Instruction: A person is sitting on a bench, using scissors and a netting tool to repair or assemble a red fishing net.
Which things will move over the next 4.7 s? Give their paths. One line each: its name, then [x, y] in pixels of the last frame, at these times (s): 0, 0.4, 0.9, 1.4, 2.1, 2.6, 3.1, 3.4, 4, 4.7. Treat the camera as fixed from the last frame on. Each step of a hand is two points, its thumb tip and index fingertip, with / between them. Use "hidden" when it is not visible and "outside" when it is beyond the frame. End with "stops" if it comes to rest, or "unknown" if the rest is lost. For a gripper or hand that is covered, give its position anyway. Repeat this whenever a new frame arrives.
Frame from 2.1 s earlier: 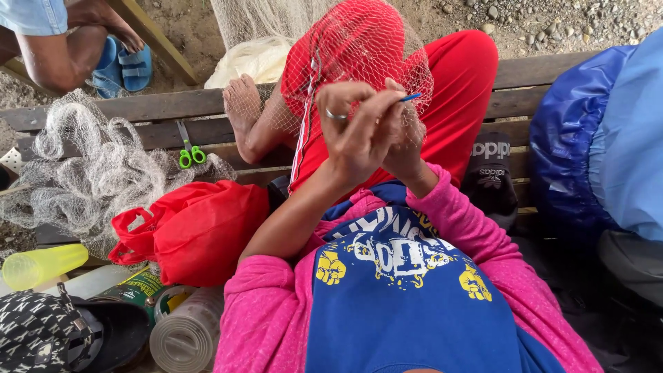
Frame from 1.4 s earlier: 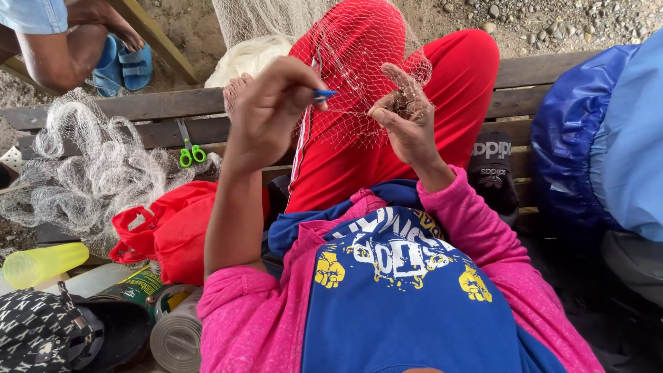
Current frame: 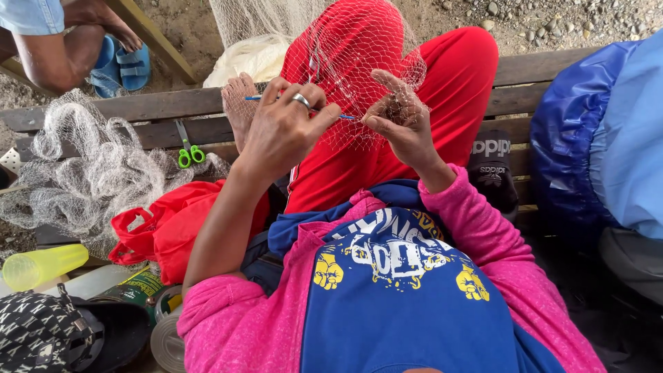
blue netting needle: [298, 107] [316, 121] [315, 108] [329, 129] [313, 107] [333, 143] hidden hidden hidden [471, 233]
left hand: [323, 107]/[332, 109] [345, 123]/[346, 119] [340, 108]/[344, 105] [356, 140]/[365, 136] [342, 118]/[350, 112] [380, 164]/[377, 171] [434, 239]/[436, 234] [443, 246]/[449, 243] [458, 250]/[465, 248] [469, 230]/[478, 228]
right hand: [365, 119]/[377, 70] [363, 119]/[376, 73] [372, 111]/[376, 70] [366, 120]/[373, 71] [364, 124]/[365, 76] [360, 123]/[363, 80] [366, 124]/[366, 83] [370, 120]/[371, 80] [370, 122]/[368, 98] [387, 109]/[380, 100]

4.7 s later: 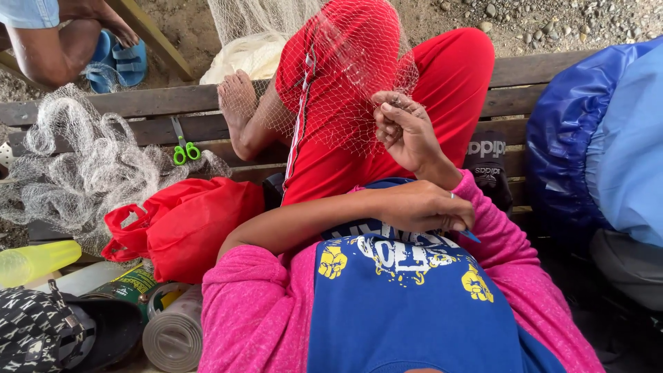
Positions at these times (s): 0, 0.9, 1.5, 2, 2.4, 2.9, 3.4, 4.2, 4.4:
blue netting needle: [464, 232] [497, 230] [504, 233] [510, 228] [493, 199] [502, 215] [512, 214] [361, 112] [362, 113]
left hand: [463, 230]/[471, 228] [515, 250]/[534, 246] [525, 256]/[541, 249] [525, 247]/[541, 244] [532, 229]/[523, 236] [540, 217]/[546, 222] [549, 221]/[549, 219] [349, 119]/[361, 113] [346, 121]/[363, 110]
right hand: [382, 107]/[375, 98] [391, 109]/[386, 112] [386, 121]/[387, 116] [378, 119]/[383, 115] [396, 107]/[394, 105] [392, 101]/[390, 106] [389, 116]/[394, 110] [399, 100]/[394, 103] [399, 99]/[394, 102]

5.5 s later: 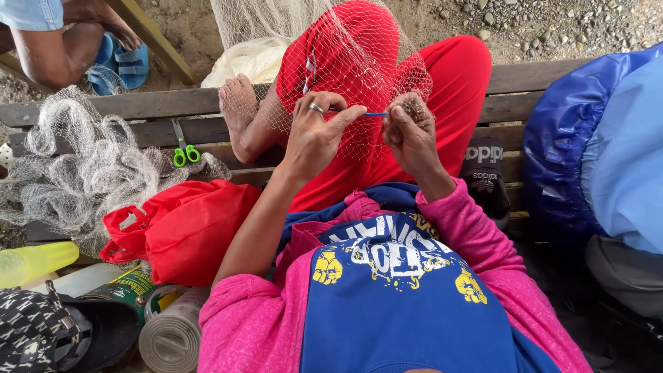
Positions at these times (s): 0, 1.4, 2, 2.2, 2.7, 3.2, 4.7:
blue netting needle: [352, 113] [387, 186] [319, 136] [314, 142] [514, 235] [507, 236] [355, 124]
left hand: [340, 115]/[362, 111] [420, 218]/[426, 224] [316, 140]/[341, 131] [316, 141]/[335, 136] [506, 230]/[536, 236] [523, 254]/[545, 254] [343, 131]/[359, 121]
right hand: [396, 108]/[391, 109] [385, 99]/[381, 107] [383, 110]/[376, 113] [388, 105]/[385, 112] [377, 122]/[371, 120] [374, 122]/[377, 129] [401, 105]/[395, 111]

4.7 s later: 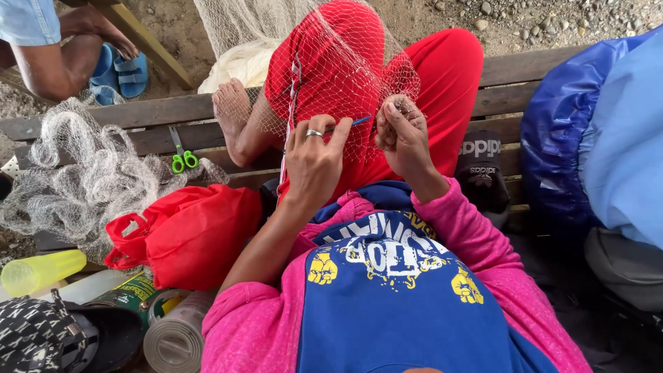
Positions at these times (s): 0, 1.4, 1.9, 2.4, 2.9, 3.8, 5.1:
blue netting needle: [342, 125] hidden [362, 130] [361, 124] [344, 85] [227, 52] [251, 60]
left hand: [331, 132]/[346, 122] [391, 170]/[401, 160] [363, 137]/[360, 108] [363, 131]/[356, 103] [345, 91]/[354, 83] [207, 40]/[213, 28] [253, 59]/[253, 51]
right hand: [389, 103]/[383, 110] [380, 105]/[377, 111] [381, 103]/[375, 111] [383, 102]/[377, 105] [385, 105]/[376, 109] [370, 118]/[369, 115] [376, 95]/[378, 100]

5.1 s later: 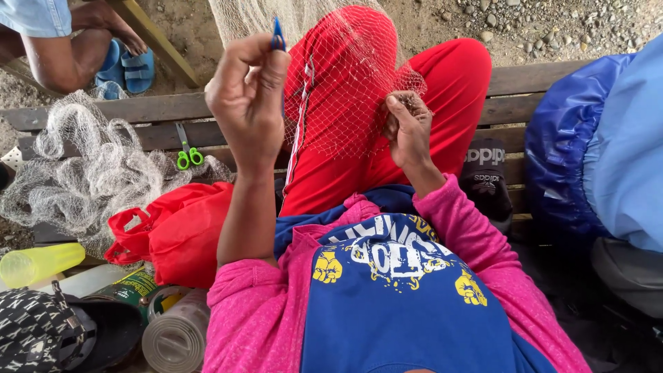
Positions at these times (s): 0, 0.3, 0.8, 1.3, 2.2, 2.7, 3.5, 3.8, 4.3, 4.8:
blue netting needle: [279, 57] [408, 158] [433, 145] [377, 132] [387, 116] [407, 105] [407, 120] [406, 122] [407, 122] [426, 110]
green-handled scissors: [186, 150] [186, 150] [186, 150] [186, 150] [184, 144] [199, 136] [323, 143] [319, 126] [321, 122] [231, 98]
fine mesh fishing net: [347, 70] [339, 70] [332, 68] [327, 66] [305, 64] [308, 69] [315, 66] [315, 62] [317, 62] [321, 62]
left hand: [280, 56]/[281, 48] [408, 159]/[410, 151] [435, 214]/[457, 202] [366, 320]/[389, 347] [190, 152]/[182, 151] [206, 145]/[201, 137] [329, 176]/[341, 142] [329, 157]/[339, 125] [331, 153]/[339, 123] [247, 104]/[238, 81]
right hand: [389, 98]/[391, 103] [395, 117]/[400, 126] [400, 133]/[382, 128] [363, 121]/[361, 105] [355, 99]/[347, 102] [377, 93]/[368, 96] [376, 106]/[367, 109] [374, 109]/[366, 111] [376, 108]/[367, 111] [399, 99]/[389, 100]

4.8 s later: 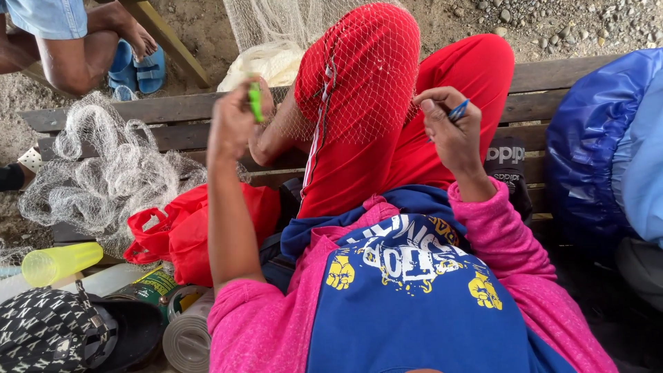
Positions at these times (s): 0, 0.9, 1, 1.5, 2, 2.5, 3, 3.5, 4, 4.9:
blue netting needle: [456, 111] [380, 178] [367, 174] [282, 125] [265, 129] [247, 164] [236, 161] [249, 156] [239, 156] [258, 136]
green-handled scissors: [255, 100] [213, 147] stops
fine mesh fishing net: [353, 64] [356, 69] [356, 69] [357, 71] [384, 68] [396, 75] [377, 80] [368, 80] [394, 76] [407, 71]
left hand: [268, 106]/[260, 83] [394, 184]/[401, 163] [386, 177]/[396, 175] [298, 114]/[297, 120] [286, 126]/[286, 138] [260, 166]/[258, 178] [245, 163]/[245, 171] [258, 159]/[257, 165] [243, 160]/[250, 164] [262, 136]/[263, 140]
right hand: [427, 100]/[417, 101] [361, 184]/[348, 187] [367, 187]/[362, 193] [425, 64]/[383, 77] [569, 53]/[548, 28] [569, 101]/[555, 87] [508, 104]/[506, 109] [494, 89]/[475, 87] [565, 82]/[550, 76] [594, 85]/[575, 78]

